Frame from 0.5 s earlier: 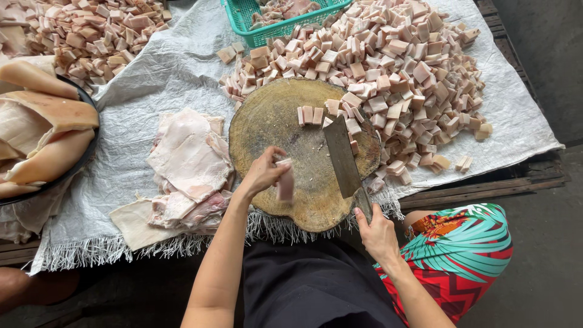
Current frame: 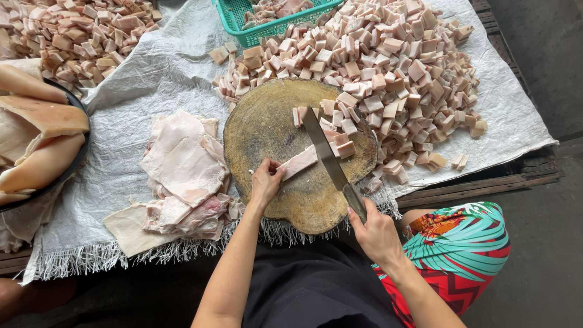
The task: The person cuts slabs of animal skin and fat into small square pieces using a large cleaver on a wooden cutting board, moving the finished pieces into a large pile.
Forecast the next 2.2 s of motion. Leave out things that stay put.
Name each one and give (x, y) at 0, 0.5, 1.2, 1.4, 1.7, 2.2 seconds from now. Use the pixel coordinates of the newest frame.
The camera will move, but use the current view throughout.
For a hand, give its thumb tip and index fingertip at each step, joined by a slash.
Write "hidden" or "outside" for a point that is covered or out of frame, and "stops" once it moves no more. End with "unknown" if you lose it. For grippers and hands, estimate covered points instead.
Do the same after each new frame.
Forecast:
large metal cleaver: (331, 162) (322, 166) (319, 166) (317, 146) (309, 177) (366, 148)
left hand: (283, 169)/(279, 167) (283, 168)/(278, 164) (289, 165)/(287, 162) (286, 162)/(289, 159) (285, 162)/(284, 158) (308, 168)/(302, 161)
right hand: (350, 210)/(358, 200) (344, 208)/(352, 209) (340, 208)/(349, 203) (340, 206)/(348, 195) (331, 213)/(342, 206) (369, 198)/(370, 202)

